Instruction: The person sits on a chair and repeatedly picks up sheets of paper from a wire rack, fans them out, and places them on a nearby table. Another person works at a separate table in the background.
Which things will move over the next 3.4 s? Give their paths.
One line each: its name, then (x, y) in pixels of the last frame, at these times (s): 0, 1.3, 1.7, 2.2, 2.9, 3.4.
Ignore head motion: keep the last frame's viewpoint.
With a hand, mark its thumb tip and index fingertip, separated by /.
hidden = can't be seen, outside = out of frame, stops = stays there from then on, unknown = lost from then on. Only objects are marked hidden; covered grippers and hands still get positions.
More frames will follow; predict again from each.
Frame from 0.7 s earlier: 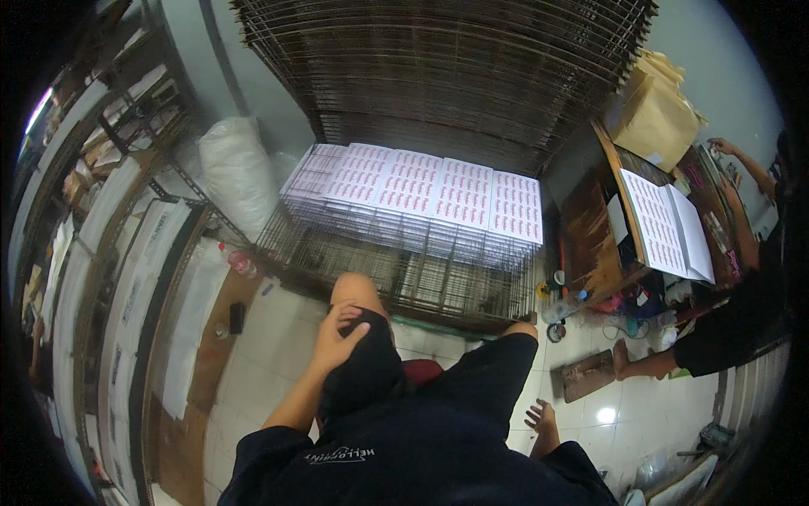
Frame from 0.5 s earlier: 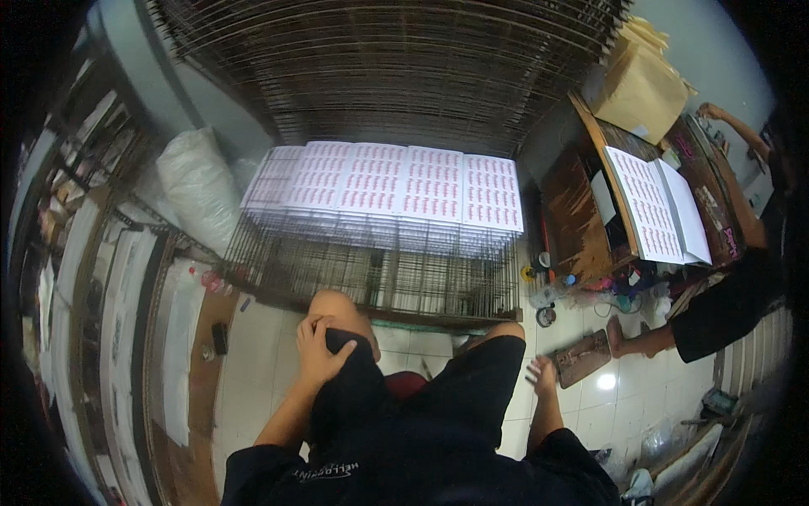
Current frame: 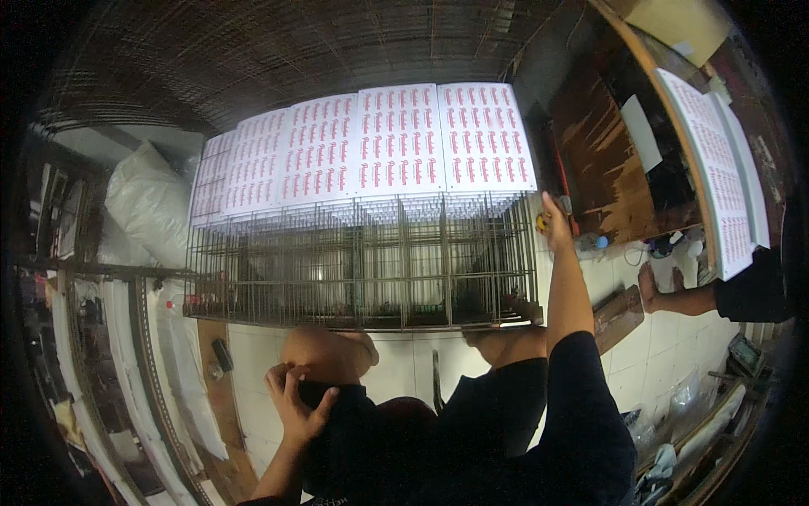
white sheets with red printed logos: (484, 137) (487, 144) (498, 133) (506, 148) (457, 232) (408, 270)
left hand: (336, 392)/(304, 369) (337, 393)/(303, 371) (337, 389)/(303, 369) (335, 389)/(303, 369) (403, 252)/(458, 256) (382, 274)/(369, 267)
right hand: (546, 197)/(545, 198) (531, 188)/(528, 189) (532, 188)/(524, 186) (565, 179)/(567, 178) (593, 172)/(613, 113) (511, 269)/(513, 265)

